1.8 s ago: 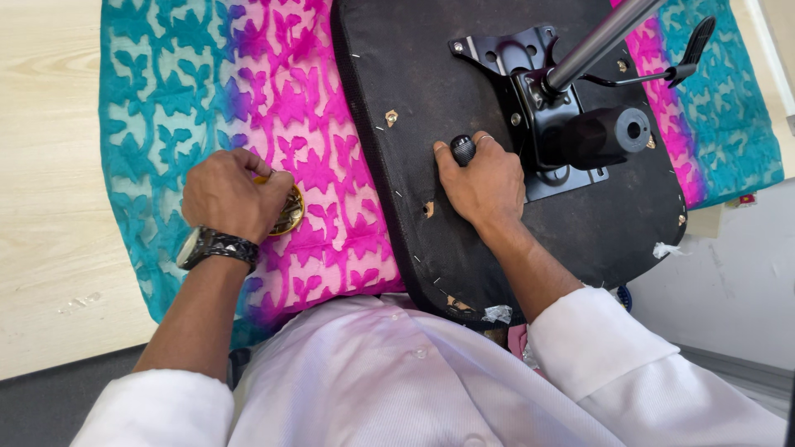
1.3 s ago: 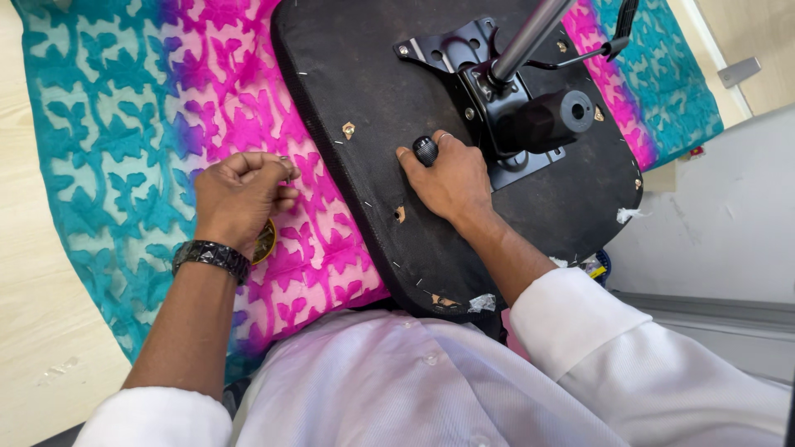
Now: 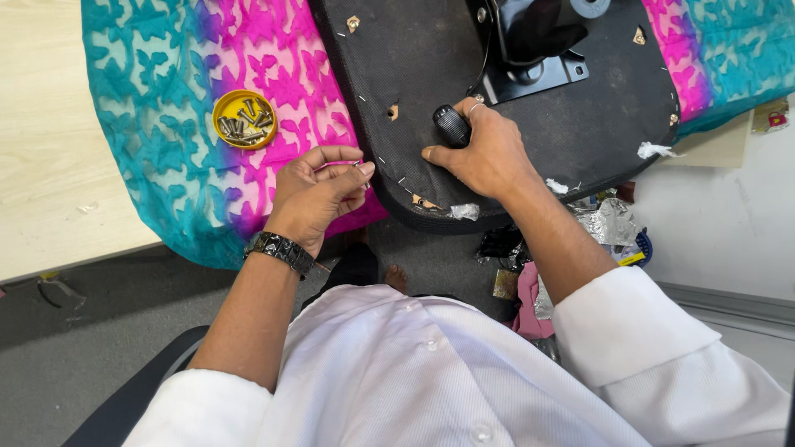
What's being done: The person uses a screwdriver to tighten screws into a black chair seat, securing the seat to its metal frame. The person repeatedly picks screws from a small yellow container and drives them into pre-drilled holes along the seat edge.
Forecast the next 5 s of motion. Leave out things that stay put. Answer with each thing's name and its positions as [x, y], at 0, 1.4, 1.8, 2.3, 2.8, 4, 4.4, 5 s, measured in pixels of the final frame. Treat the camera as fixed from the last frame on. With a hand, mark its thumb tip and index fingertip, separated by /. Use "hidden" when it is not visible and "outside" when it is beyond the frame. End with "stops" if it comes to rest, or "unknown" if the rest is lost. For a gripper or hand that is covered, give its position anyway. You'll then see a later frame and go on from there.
black-handled screwdriver: [468, 143] [477, 159] [476, 160] [488, 167] [499, 167] [503, 166] stops
small silver screw: [361, 165] [428, 179] [422, 181] [416, 178] [419, 190] [418, 187] [438, 195] [440, 198]
left hand: [370, 168]/[360, 156] [435, 184]/[431, 173] [429, 185]/[422, 173] [425, 180]/[415, 169] [427, 195]/[421, 185] [424, 192]/[420, 176] [438, 205]/[441, 184] [437, 209]/[444, 177]
right hand: [427, 157]/[452, 127] [442, 169]/[446, 130] [447, 168]/[449, 132] [474, 140]/[475, 125] [497, 130]/[501, 128] [502, 129]/[503, 131] [500, 132]/[503, 133] [508, 131]/[514, 130]

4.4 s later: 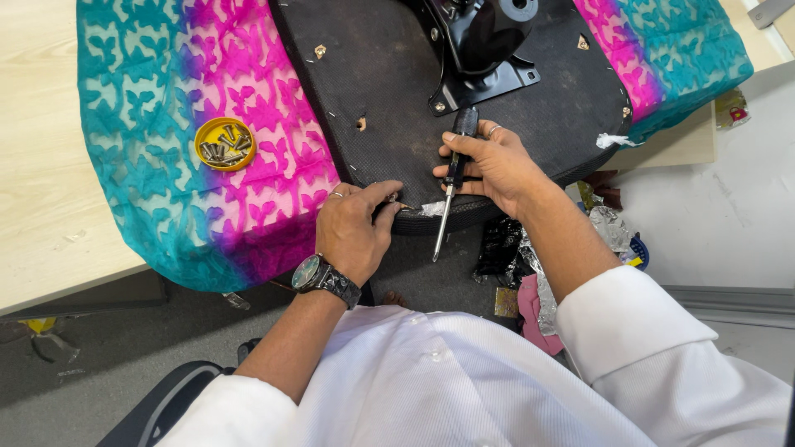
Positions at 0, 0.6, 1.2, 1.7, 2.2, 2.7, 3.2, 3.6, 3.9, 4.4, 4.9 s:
black-handled screwdriver: [455, 169] [457, 166] [444, 107] [426, 114] [426, 123] [424, 115] [421, 122] [425, 113] [412, 115] [403, 113] [403, 124]
right hand: [446, 133]/[454, 135] [454, 132]/[463, 131] [435, 103]/[503, 29] [412, 127]/[470, 43] [410, 132]/[466, 58] [403, 120]/[466, 45] [400, 132]/[458, 59] [405, 123]/[464, 47] [393, 125]/[440, 52] [385, 115]/[419, 48] [388, 127]/[423, 66]

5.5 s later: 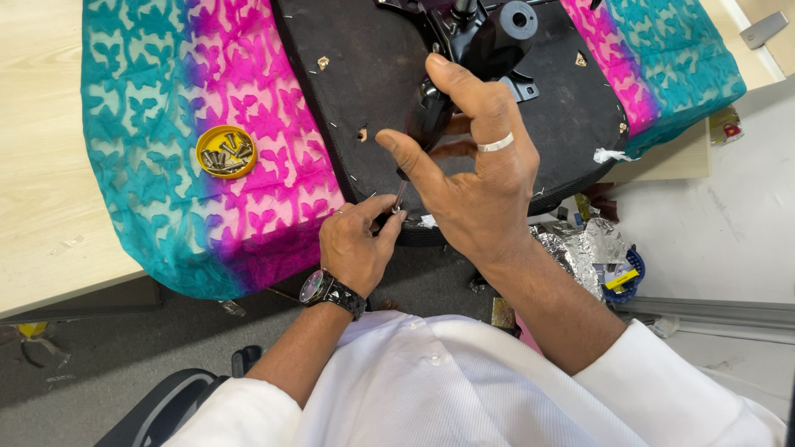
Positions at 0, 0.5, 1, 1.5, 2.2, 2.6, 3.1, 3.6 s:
black-handled screwdriver: [420, 133] [425, 123] [421, 121] [429, 122] [427, 129] [432, 127] [435, 135] [461, 146]
right hand: [389, 140]/[437, 66] [406, 122]/[443, 61] [399, 116]/[437, 56] [407, 113]/[453, 56] [405, 135]/[451, 61] [408, 130]/[457, 66] [415, 130]/[464, 75] [445, 136]/[512, 91]

